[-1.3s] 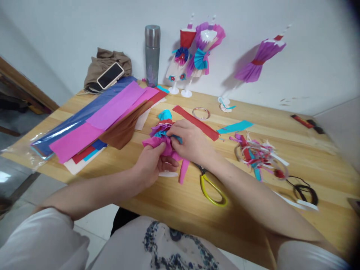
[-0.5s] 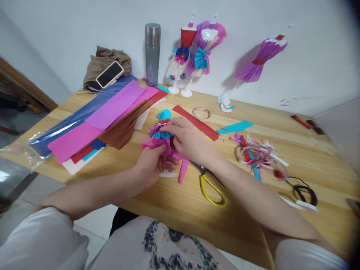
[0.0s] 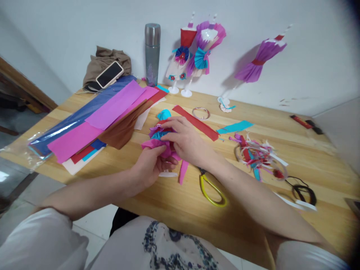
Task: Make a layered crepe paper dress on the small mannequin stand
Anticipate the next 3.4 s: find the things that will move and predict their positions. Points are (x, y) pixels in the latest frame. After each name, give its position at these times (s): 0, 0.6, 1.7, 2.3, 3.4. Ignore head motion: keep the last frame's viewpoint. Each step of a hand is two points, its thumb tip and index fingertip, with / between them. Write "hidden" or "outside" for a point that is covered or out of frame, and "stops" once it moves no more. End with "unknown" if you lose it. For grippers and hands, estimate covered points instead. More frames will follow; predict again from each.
left hand: (166, 147)/(171, 147) (163, 144)/(171, 148) (158, 141)/(166, 143) (165, 144)/(174, 142) (161, 144)/(162, 153)
right hand: (172, 137)/(158, 142) (167, 148)/(175, 159) (176, 145)/(176, 150) (178, 151)/(165, 142) (180, 139)/(182, 149)

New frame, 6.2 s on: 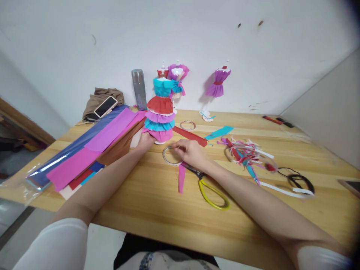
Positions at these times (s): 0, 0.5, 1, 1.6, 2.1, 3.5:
small mannequin with layered teal, red and pink crepe dress: (160, 114) (161, 117) (162, 120) stops
right hand: (176, 149)/(170, 149) (182, 108)/(181, 103) (176, 129)/(176, 121) (173, 139)/(174, 131) (174, 141)/(176, 129) (178, 140)/(179, 129)

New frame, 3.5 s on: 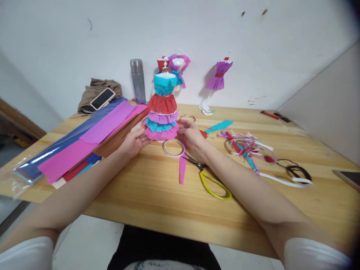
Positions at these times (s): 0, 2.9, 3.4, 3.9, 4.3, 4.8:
small mannequin with layered teal, red and pink crepe dress: (163, 111) (161, 103) (163, 108) (163, 117) (164, 128) (160, 134)
left hand: (146, 128)/(148, 127) (168, 134)/(167, 127) unknown
right hand: (177, 133)/(178, 121) (175, 126)/(172, 134) (175, 126)/(173, 130) (186, 118)/(182, 119) (180, 123)/(175, 122) (171, 134)/(166, 130)

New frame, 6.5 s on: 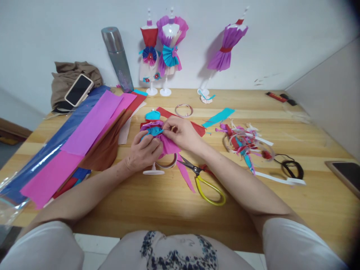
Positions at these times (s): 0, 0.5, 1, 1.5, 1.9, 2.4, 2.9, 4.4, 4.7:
left hand: (161, 143)/(163, 147) (155, 133)/(157, 138) (155, 138)/(159, 141) (157, 138)/(158, 140) (157, 137)/(158, 141) (158, 137)/(158, 141) (158, 135)/(157, 140) (153, 136)/(155, 138) (151, 137)/(154, 141)
right hand: (164, 132)/(165, 134) (164, 132)/(164, 134) (163, 130)/(165, 133) (163, 134)/(164, 135) (164, 131)/(165, 134) (166, 130)/(165, 132) (167, 131)/(168, 134) (162, 137)/(156, 131) (160, 131)/(155, 135)

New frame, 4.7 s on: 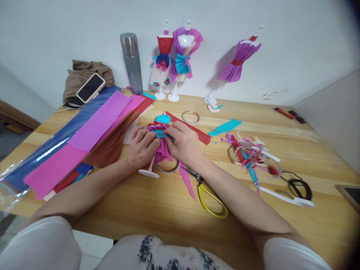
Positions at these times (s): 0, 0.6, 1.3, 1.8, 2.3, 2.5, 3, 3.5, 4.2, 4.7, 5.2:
left hand: (158, 139)/(160, 144) (159, 141)/(161, 145) (158, 141)/(159, 145) (160, 144)/(165, 140) (158, 144)/(161, 135) (149, 142)/(152, 136) (152, 146)/(155, 151) (155, 149)/(154, 152) (154, 148)/(155, 153) (159, 139)/(157, 144) (159, 138)/(157, 145)
right hand: (166, 134)/(161, 137) (163, 137)/(160, 141) (170, 139)/(162, 139) (175, 143)/(169, 144) (174, 145)/(167, 147) (173, 141)/(166, 143) (161, 139)/(158, 143) (164, 136)/(164, 140) (167, 132)/(166, 136) stops

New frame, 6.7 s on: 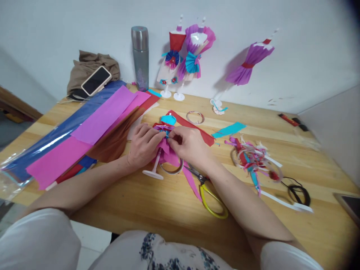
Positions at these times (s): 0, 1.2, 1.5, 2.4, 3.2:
left hand: (162, 138)/(166, 136) (162, 142)/(169, 137) (162, 141)/(165, 141) (152, 163)/(158, 158) (155, 137)/(161, 136)
right hand: (170, 140)/(171, 143) (172, 136)/(163, 141) (172, 136)/(161, 138) (176, 138)/(164, 141) (163, 140)/(157, 138)

